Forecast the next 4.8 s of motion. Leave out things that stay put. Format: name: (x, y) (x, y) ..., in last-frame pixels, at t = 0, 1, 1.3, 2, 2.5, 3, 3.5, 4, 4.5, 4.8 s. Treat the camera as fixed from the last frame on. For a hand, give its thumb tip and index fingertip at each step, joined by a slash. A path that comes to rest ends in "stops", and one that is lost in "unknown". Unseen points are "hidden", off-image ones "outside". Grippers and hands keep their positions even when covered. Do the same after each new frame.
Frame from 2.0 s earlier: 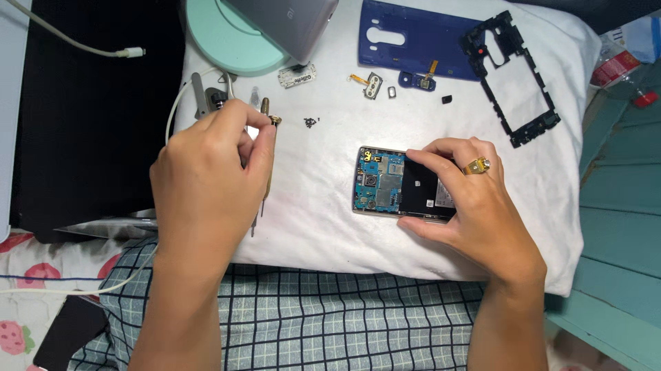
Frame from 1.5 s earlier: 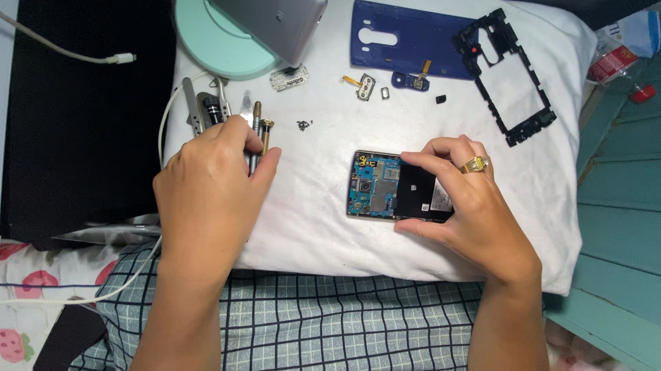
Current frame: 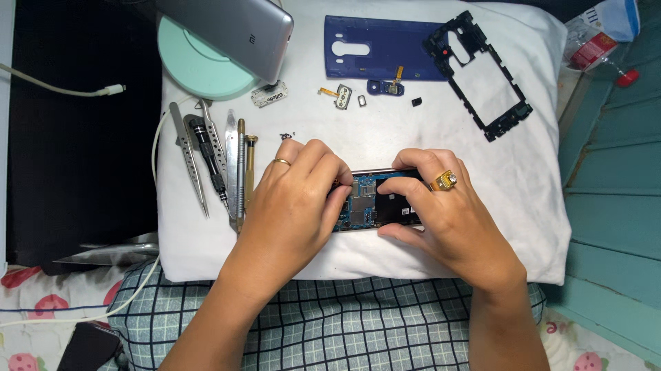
left hand: (343, 187)/(341, 185) (344, 183)/(343, 185) (347, 183)/(344, 184) (345, 182)/(345, 186) (344, 183)/(346, 188) (337, 178)/(334, 178) (351, 181)/(337, 180) (351, 174)/(338, 178) (352, 186)/(342, 182) (354, 176)/(342, 177)

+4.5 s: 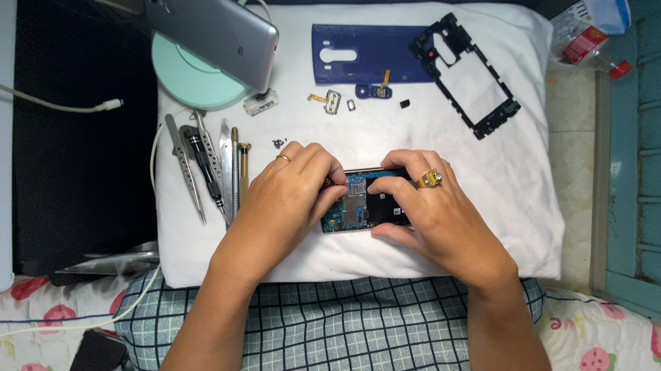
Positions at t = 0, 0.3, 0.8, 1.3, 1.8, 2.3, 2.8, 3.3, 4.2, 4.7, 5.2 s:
left hand: (341, 189)/(332, 185) (342, 178)/(331, 180) (288, 134)/(289, 138) (299, 112)/(297, 118) (281, 159)/(285, 157) (297, 190)/(298, 188) (301, 185)/(304, 177) (301, 186)/(307, 176) (303, 186)/(308, 174) (343, 242)/(341, 167) (245, 171)/(239, 168)
right hand: (373, 232)/(378, 187) (375, 230)/(378, 188) (373, 234)/(376, 186) (373, 234)/(378, 188) (370, 235)/(377, 187) (371, 232)/(375, 186) (387, 234)/(382, 173) (467, 156)/(461, 146) (440, 178)/(434, 176) (443, 180)/(431, 179) (392, 239)/(388, 169)

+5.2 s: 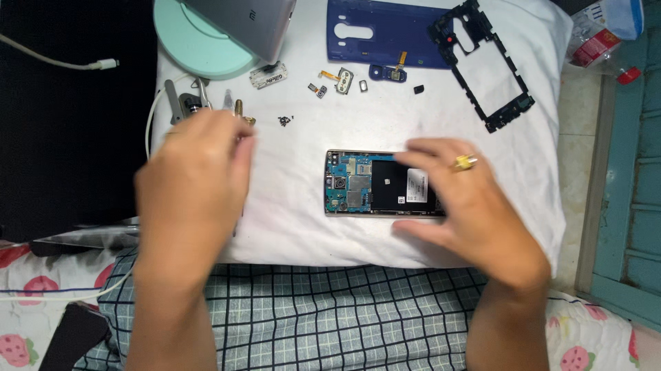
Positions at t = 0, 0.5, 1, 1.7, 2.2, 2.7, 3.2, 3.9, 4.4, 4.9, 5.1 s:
opened smartphone with exposed blue circuit board: (386, 183) (396, 194) (412, 166) (412, 169) (404, 195) stops
silver pen-shaped pry tool with gold ends: (237, 155) (237, 155) (237, 155) (266, 118) (267, 120) (264, 109) (271, 111) (271, 111) (276, 112) (275, 116) (267, 115)
left hand: (250, 145)/(244, 141) (228, 155)/(218, 160) (230, 170)/(217, 168) (265, 153)/(258, 130) (276, 149)/(275, 130) (278, 139)/(274, 121) (280, 141)/(277, 122) (281, 141)/(278, 122) (287, 140)/(284, 125) (287, 144)/(284, 126) (283, 141)/(278, 127)
right hand: (396, 226)/(398, 154) (398, 205)/(410, 151) (427, 182)/(438, 139) (435, 195)/(441, 142) (432, 237)/(462, 149) (369, 237)/(376, 172) (351, 243)/(368, 198) (354, 245)/(366, 198) (353, 247)/(366, 196) (352, 244)/(356, 189) (358, 232)/(361, 200)

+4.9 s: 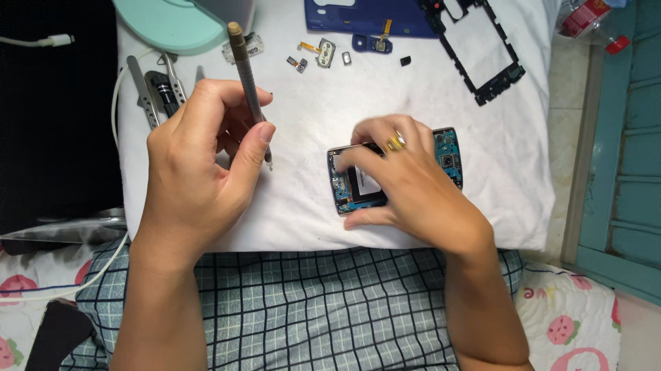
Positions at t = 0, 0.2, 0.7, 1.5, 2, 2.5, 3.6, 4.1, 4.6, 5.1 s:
opened smartphone with exposed blue circuit board: (395, 172) (393, 170) (399, 164) (411, 167) (415, 167) (416, 168) (411, 164) (412, 175) stops
silver pen-shaped pry tool with gold ends: (251, 93) (241, 92) (249, 105) (271, 169) (289, 215) (301, 231) (290, 215) (293, 209) (296, 214) (309, 213)
left hand: (266, 123)/(261, 103) (261, 120)/(255, 104) (277, 134)/(274, 118) (325, 176)/(308, 160) (328, 199)/(321, 193) (336, 205)/(331, 198) (329, 199)/(323, 191) (331, 199)/(326, 189) (330, 202)/(332, 194) (336, 197)/(344, 190)
right hand: (342, 227)/(344, 171) (347, 215)/(349, 182) (348, 196)/(356, 164) (355, 204)/(365, 117) (360, 199)/(371, 120) (360, 199)/(371, 121) (359, 196)/(374, 115) (376, 208)/(376, 122) (377, 207)/(378, 126) (377, 202)/(378, 135)

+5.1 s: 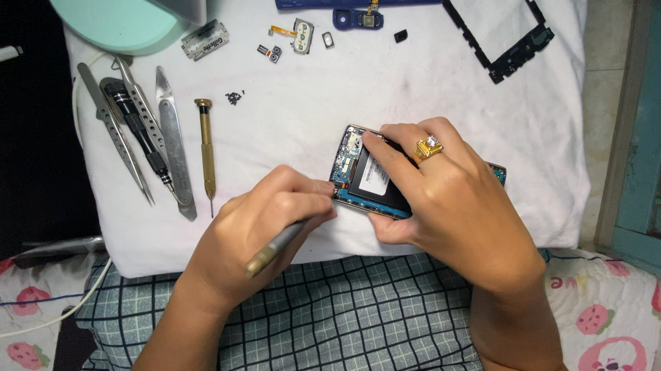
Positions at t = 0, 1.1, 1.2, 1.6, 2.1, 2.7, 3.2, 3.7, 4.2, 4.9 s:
opened smartphone with exposed blue circuit board: (415, 176) (419, 176) (417, 177) (417, 178) (417, 177) (422, 175) (421, 176) (422, 171) (429, 168) (423, 173)
silver pen-shaped pry tool with gold ends: (288, 235) (269, 271) (266, 248) (256, 227) (260, 228) (310, 230) (281, 252) (278, 287) (293, 281) (272, 279)
left hand: (319, 215)/(329, 205) (320, 234)/(319, 224) (319, 223)/(317, 213) (312, 213)/(303, 203) (315, 214)/(307, 204) (326, 201)/(319, 226) (315, 219)/(324, 209) (322, 237)/(323, 232) (329, 241)/(323, 233) (316, 241)/(316, 231)
right hand: (374, 208)/(370, 133) (386, 208)/(377, 148) (387, 210)/(376, 151) (387, 208)/(378, 155) (385, 207)/(381, 158) (396, 206)/(396, 174) (390, 204)/(390, 171) (396, 205)/(403, 173) (401, 203)/(404, 165) (395, 207)/(402, 167)

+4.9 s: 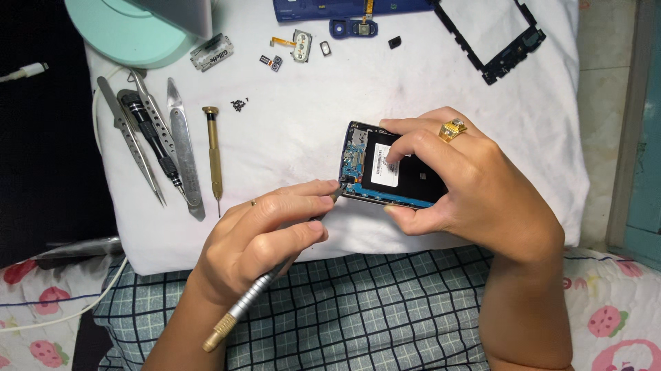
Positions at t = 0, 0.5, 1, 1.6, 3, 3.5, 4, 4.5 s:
opened smartphone with exposed blue circuit board: (419, 170) (425, 170) (419, 171) (419, 171) (392, 155) (390, 156) (383, 157) (383, 155)
silver pen-shaped pry tool with gold ends: (274, 270) (306, 279) (269, 267) (293, 230) (208, 218) (92, 208) (1, 208) outside
left hand: (316, 235)/(315, 225) (331, 237)/(334, 212) (316, 227)/(311, 225) (321, 206)/(324, 208) (267, 197)/(265, 181) (168, 168)/(163, 154) (71, 167)/(86, 150) (64, 165)/(86, 146)
right hand: (393, 204)/(398, 165) (400, 205)/(401, 167) (392, 205)/(400, 169) (388, 198)/(397, 170) (327, 180)/(333, 164) (324, 170)/(327, 175) (318, 169)/(338, 172) (329, 151)/(337, 160)

